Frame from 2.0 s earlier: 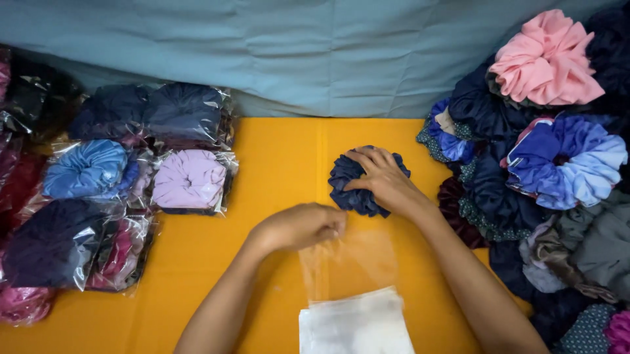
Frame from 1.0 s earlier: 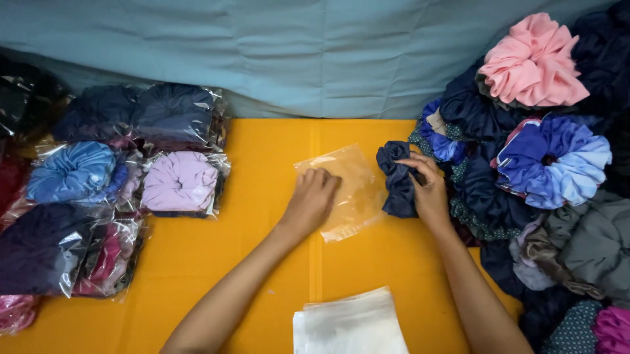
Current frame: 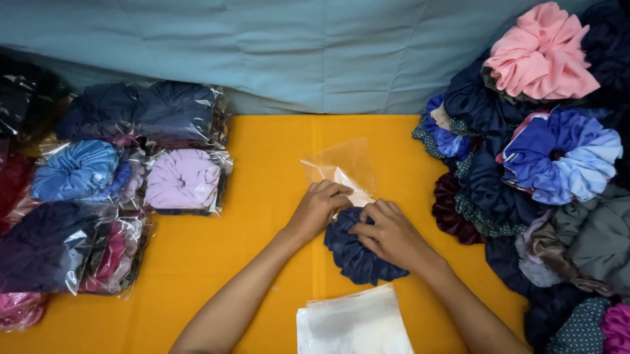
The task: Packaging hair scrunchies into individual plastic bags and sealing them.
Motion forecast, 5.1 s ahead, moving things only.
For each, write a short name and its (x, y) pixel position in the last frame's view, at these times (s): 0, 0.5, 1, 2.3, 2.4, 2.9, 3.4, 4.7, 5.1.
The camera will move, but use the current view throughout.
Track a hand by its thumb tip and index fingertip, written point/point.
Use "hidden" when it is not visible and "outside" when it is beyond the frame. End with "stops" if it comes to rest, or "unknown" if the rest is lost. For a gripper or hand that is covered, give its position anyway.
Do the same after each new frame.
navy blue scrunchie: (362, 246) (372, 231) (362, 221) (357, 182) (355, 180) (362, 197) (353, 175) (349, 175) (349, 172)
left hand: (345, 202)/(351, 206) (339, 206)/(361, 196) (353, 213)/(365, 191) (335, 211)/(366, 187) (336, 209)/(365, 186) (336, 212)/(367, 196) (338, 210)/(366, 192) (342, 252)/(356, 228) (335, 257)/(356, 232)
right hand: (358, 235)/(358, 233) (372, 217)/(370, 213) (365, 204)/(359, 200) (344, 209)/(339, 190) (344, 208)/(338, 190) (354, 223)/(349, 201) (347, 208)/(344, 198) (343, 203)/(339, 180) (336, 200)/(325, 179)

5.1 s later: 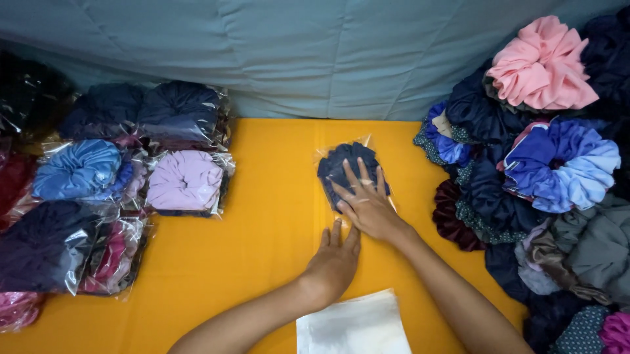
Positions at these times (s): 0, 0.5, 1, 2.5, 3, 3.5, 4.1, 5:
left hand: (338, 260)/(358, 235) (336, 261)/(359, 238) (334, 265)/(358, 241) (334, 266)/(359, 242) (362, 226)/(359, 222) (363, 159)/(361, 156) (357, 196)/(365, 167) (378, 182)/(378, 166)
right hand: (339, 203)/(330, 183) (336, 193)/(327, 169) (338, 194)/(331, 170) (338, 191)/(324, 165) (337, 195)/(323, 167) (334, 190)/(335, 166) (347, 219)/(350, 200) (349, 225)/(348, 189)

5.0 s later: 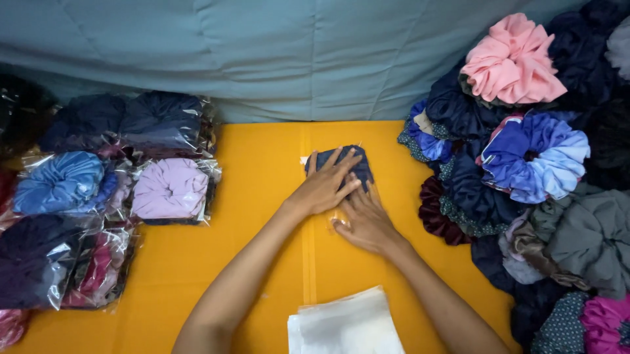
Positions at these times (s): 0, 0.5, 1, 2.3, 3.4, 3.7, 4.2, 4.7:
left hand: (359, 183)/(359, 168) (355, 187)/(364, 170) (351, 192)/(365, 176) (349, 197)/(366, 181) (349, 207)/(346, 196) (337, 208)/(331, 205) (310, 219)/(322, 210) (321, 205)/(320, 204)
right hand: (334, 227)/(331, 192) (334, 221)/(336, 200) (339, 230)/(336, 208) (383, 207)/(372, 201) (372, 195)/(373, 190) (372, 193)/(372, 190) (375, 194)/(376, 191) (379, 193)/(380, 191)

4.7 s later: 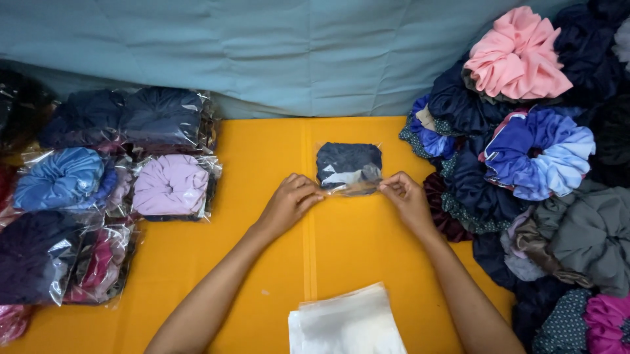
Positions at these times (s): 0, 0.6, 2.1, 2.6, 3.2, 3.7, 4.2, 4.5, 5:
navy blue scrunchie: (348, 169) (350, 168) (355, 169) (356, 168) (355, 167) (351, 165) (344, 167) (338, 182) (337, 184)
clear plastic bag: (348, 171) (350, 170) (355, 171) (356, 170) (355, 168) (351, 165) (344, 167) (338, 182) (337, 184)
left hand: (323, 198)/(322, 197) (323, 193)/(323, 189) (325, 193)/(332, 187) (325, 193)/(328, 182) (327, 194)/(329, 175) (318, 187)/(324, 169) (317, 157)/(307, 154) (315, 166)/(303, 152) (340, 180)/(334, 155)
right hand: (381, 187)/(383, 185) (381, 187)/(383, 183) (387, 187)/(383, 180) (387, 186)/(384, 180) (387, 185)/(381, 178) (379, 197)/(377, 174) (376, 156)/(378, 152) (367, 168)/(373, 151) (363, 169)/(363, 156)

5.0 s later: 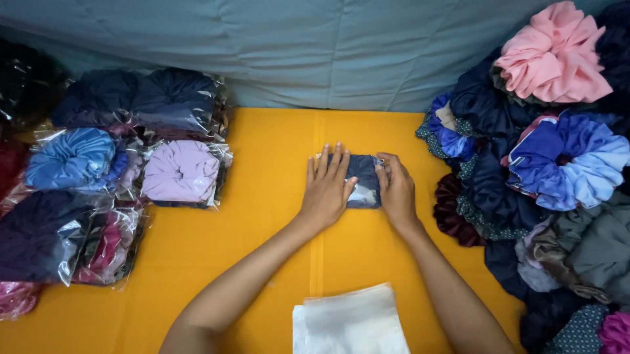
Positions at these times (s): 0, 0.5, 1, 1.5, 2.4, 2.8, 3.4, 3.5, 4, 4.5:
navy blue scrunchie: (350, 181) (350, 180) (349, 181) (348, 181) (349, 183) (345, 183) (250, 168) (220, 171) (163, 172) (166, 170)
clear plastic bag: (350, 181) (350, 180) (349, 181) (348, 181) (349, 183) (345, 183) (251, 168) (220, 171) (163, 172) (166, 170)
left hand: (354, 177)/(349, 152) (354, 181)/(348, 152) (352, 180)/(347, 154) (350, 180)/(346, 155) (339, 184)/(323, 163) (334, 181)/(318, 155) (237, 168)/(218, 142) (206, 171)/(187, 145) (143, 167)/(129, 149) (171, 176)/(144, 150)
right hand: (377, 168)/(378, 154) (358, 182)/(361, 157) (356, 188)/(360, 160) (354, 188)/(358, 160) (369, 188)/(375, 154) (366, 188)/(372, 157) (274, 173)/(282, 138) (245, 175)/(253, 138) (182, 168)/(198, 137) (183, 159)/(203, 138)

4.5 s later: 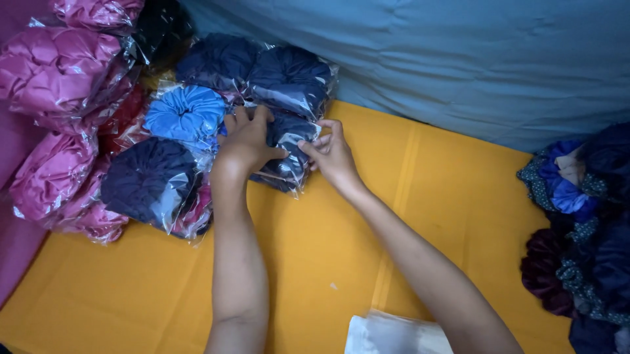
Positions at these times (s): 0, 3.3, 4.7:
navy blue scrunchie: (282, 148) (296, 142) (296, 142)
clear plastic bag: (282, 148) (296, 144) (296, 144)
two-tone blue scrunchie with white trim: hidden outside (462, 202)
left hand: (287, 156)/(270, 124) outside (439, 226)/(444, 218)
right hand: (300, 142)/(320, 125) outside (443, 237)/(447, 218)

